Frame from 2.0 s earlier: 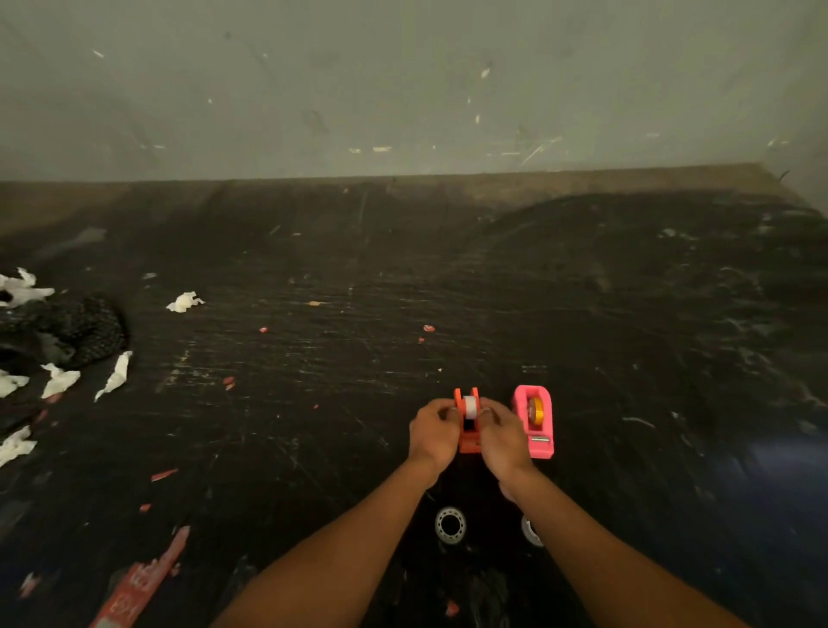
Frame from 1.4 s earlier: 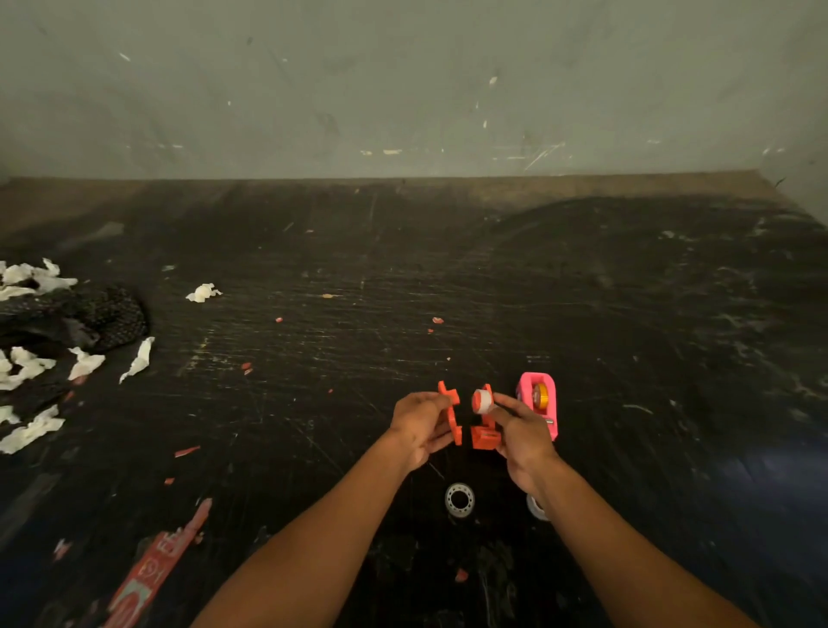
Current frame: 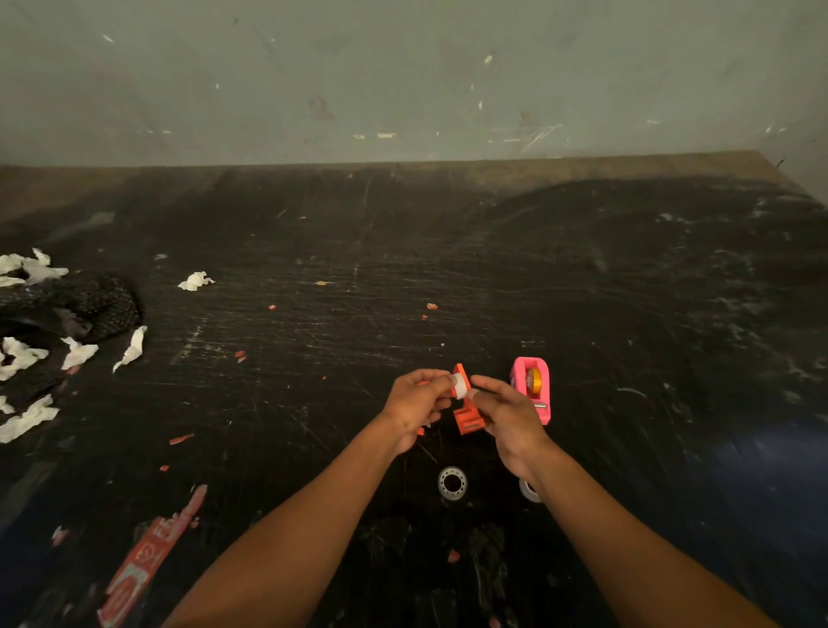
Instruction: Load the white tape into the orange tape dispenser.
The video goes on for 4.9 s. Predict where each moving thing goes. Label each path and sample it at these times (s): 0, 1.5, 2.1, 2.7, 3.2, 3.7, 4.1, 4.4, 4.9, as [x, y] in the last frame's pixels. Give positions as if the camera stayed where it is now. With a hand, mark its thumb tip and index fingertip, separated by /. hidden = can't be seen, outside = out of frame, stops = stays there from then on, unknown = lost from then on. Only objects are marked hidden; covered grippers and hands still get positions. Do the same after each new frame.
orange tape dispenser body: [467, 404] [490, 410] [500, 409] [508, 435] [478, 476] [466, 486] [465, 493] [482, 478] [497, 452]
orange dispenser side cover: [420, 429] [420, 429] [420, 429] [420, 429] [420, 429] [420, 429] [420, 429] [419, 416] [423, 393]
thin white tape core: [459, 386] [483, 390] [457, 411] [460, 424] stops
white tape roll: [452, 483] [452, 483] [452, 483] [453, 481] [443, 462] [442, 463] [458, 466] [483, 449] [499, 427]
left hand: [454, 380]/[454, 376] [487, 404]/[483, 374] [461, 420]/[460, 392] [461, 497]/[458, 453] [446, 481]/[452, 443] [448, 484]/[447, 441] [459, 487]/[464, 454] [434, 421]/[439, 397] [431, 397]/[418, 382]
right hand: [471, 395]/[467, 381] [496, 397]/[489, 384] [505, 400]/[503, 382] [511, 425]/[508, 407] [481, 465]/[475, 438] [468, 471]/[461, 447] [473, 483]/[460, 458] [490, 467]/[483, 443] [507, 443]/[501, 419]

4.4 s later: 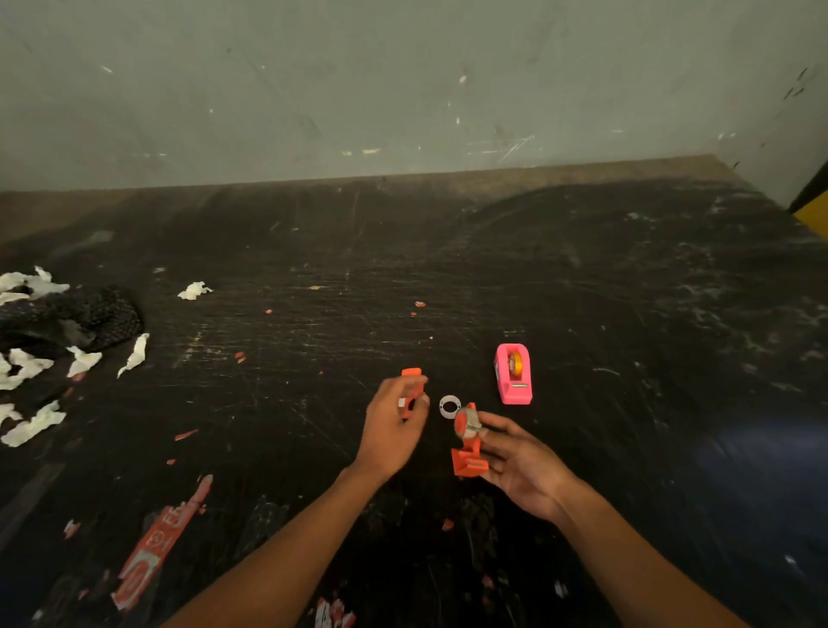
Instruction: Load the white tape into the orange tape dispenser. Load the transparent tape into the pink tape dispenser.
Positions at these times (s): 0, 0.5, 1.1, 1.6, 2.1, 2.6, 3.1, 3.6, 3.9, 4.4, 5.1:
orange tape dispenser body: [470, 447] [482, 423] [448, 424] [441, 433] [433, 438] [412, 468] [415, 472] [417, 471] [417, 472] [413, 473] [464, 365]
orange dispenser side cover: [409, 391] [412, 381] [429, 416] [429, 425] [424, 445] [412, 477] [415, 479] [416, 480] [416, 481] [411, 481] [456, 365]
white tape roll: [470, 422] [484, 400] [449, 400] [439, 410] [423, 421] [402, 463] [404, 465] [403, 467] [403, 467] [404, 468] [462, 353]
left hand: [424, 399]/[427, 378] [422, 383]/[409, 371] [438, 407]/[431, 380] [436, 419]/[430, 392] [427, 440]/[407, 406] [407, 484]/[404, 446] [403, 487]/[404, 450] [403, 487]/[403, 449] [404, 486]/[403, 448] [393, 490]/[400, 437] [386, 478]/[367, 436]
right hand: [476, 436]/[469, 418] [490, 414]/[485, 395] [458, 414]/[452, 395] [450, 423]/[444, 401] [439, 466]/[430, 421] [416, 456]/[420, 462] [439, 448]/[442, 458] [456, 466]/[457, 475] [454, 472]/[449, 474] [412, 483]/[415, 440] [453, 374]/[477, 354]

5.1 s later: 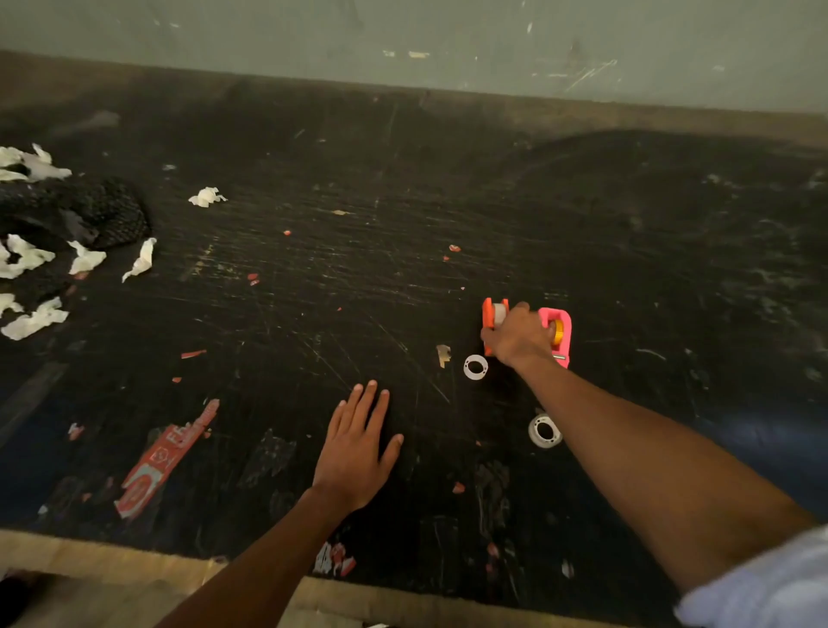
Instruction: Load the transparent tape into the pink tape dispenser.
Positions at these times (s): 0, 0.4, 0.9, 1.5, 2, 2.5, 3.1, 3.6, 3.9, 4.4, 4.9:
pink tape dispenser: [556, 337] [556, 337] [556, 337] [550, 336] [562, 332] [466, 417] [440, 456] [446, 465] stops
yellow tape roll: [556, 333] [556, 333] [556, 333] [555, 333] [571, 322] [466, 411] [446, 431] [456, 432] [520, 444] [517, 474] [517, 474]
transparent tape roll: [545, 431] [545, 431] [545, 431] [545, 431] [545, 431] [545, 431] [545, 431] [545, 431] [545, 431] [547, 432] [512, 408]
clear plastic spindle: hidden hidden hidden hidden [565, 324] [465, 416] [441, 435] [448, 435] [446, 420] [452, 416] [448, 409]
left hand: [400, 433]/[384, 385] [400, 432]/[383, 384] [400, 431]/[384, 384] [437, 393]/[440, 364] [528, 342]/[537, 284] [458, 439]/[461, 383] [437, 477]/[431, 408] [446, 453]/[448, 429] [444, 434]/[446, 408] [448, 429]/[452, 403] [444, 422]/[447, 394]
right hand: [484, 333]/[514, 315] [480, 333]/[512, 316] [480, 352]/[493, 338] [530, 353]/[580, 340] [554, 365]/[575, 328] [467, 431]/[466, 386] [440, 436]/[443, 429] [461, 433]/[454, 433] [515, 454]/[520, 454] [532, 428]/[547, 414] [508, 420]/[508, 390]

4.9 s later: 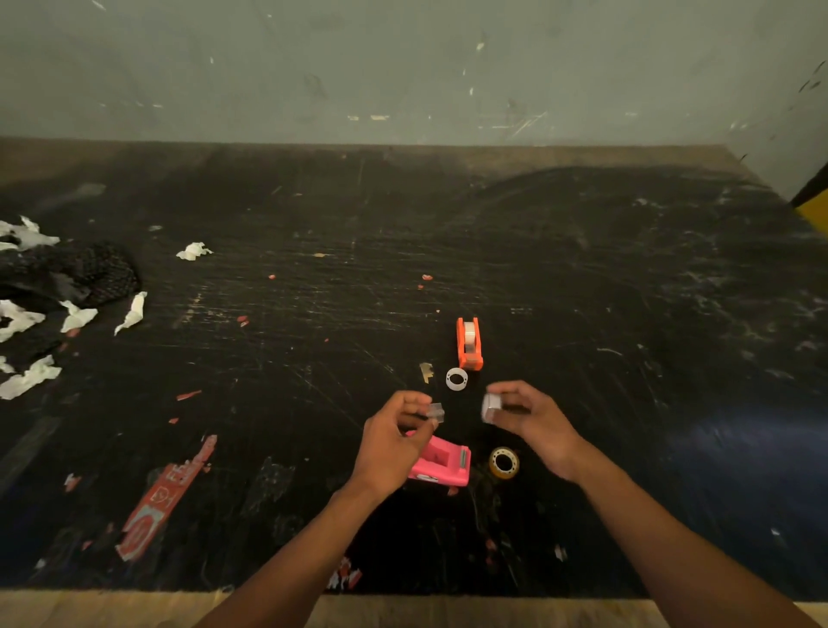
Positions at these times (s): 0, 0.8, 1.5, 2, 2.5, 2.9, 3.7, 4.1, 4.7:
transparent tape roll: [492, 408] [456, 415] [442, 422] [436, 442] [428, 448] stops
clear plastic spindle: [435, 412] [446, 416] [442, 423] [436, 446] [428, 451] hidden hidden hidden hidden
left hand: [432, 424]/[432, 398] [454, 427]/[451, 407] [436, 428]/[434, 407] [427, 448]/[434, 426] [418, 455]/[427, 435] [422, 454]/[430, 438] stops
right hand: [490, 418]/[486, 392] [459, 416]/[447, 397] [442, 429]/[439, 407] [437, 456]/[430, 436] [432, 462]/[426, 446] [437, 466]/[426, 449] [458, 448]/[457, 456] [470, 460]/[476, 463] [476, 460]/[480, 456]

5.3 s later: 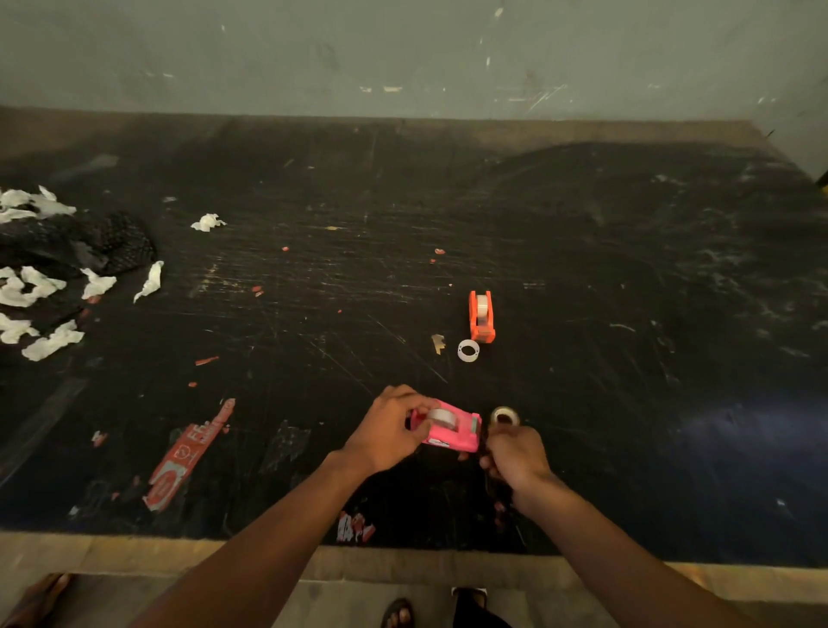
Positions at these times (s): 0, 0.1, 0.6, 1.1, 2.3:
thin white tape core: [468, 350] [468, 350] [468, 350] [468, 350] [391, 315]
pink tape dispenser: [446, 426] [446, 426] [519, 334] [531, 315] [533, 317]
transparent tape roll: [442, 418] [442, 418] [529, 330] [535, 310] [536, 309]
left hand: [429, 424]/[439, 403] [414, 418]/[426, 384] [397, 412]/[389, 379] [399, 413]/[390, 381] [394, 322]/[389, 301]
right hand: [492, 434]/[476, 433] [493, 415]/[495, 389] [499, 354]/[533, 337] [512, 323]/[555, 311] [429, 330]/[423, 304]

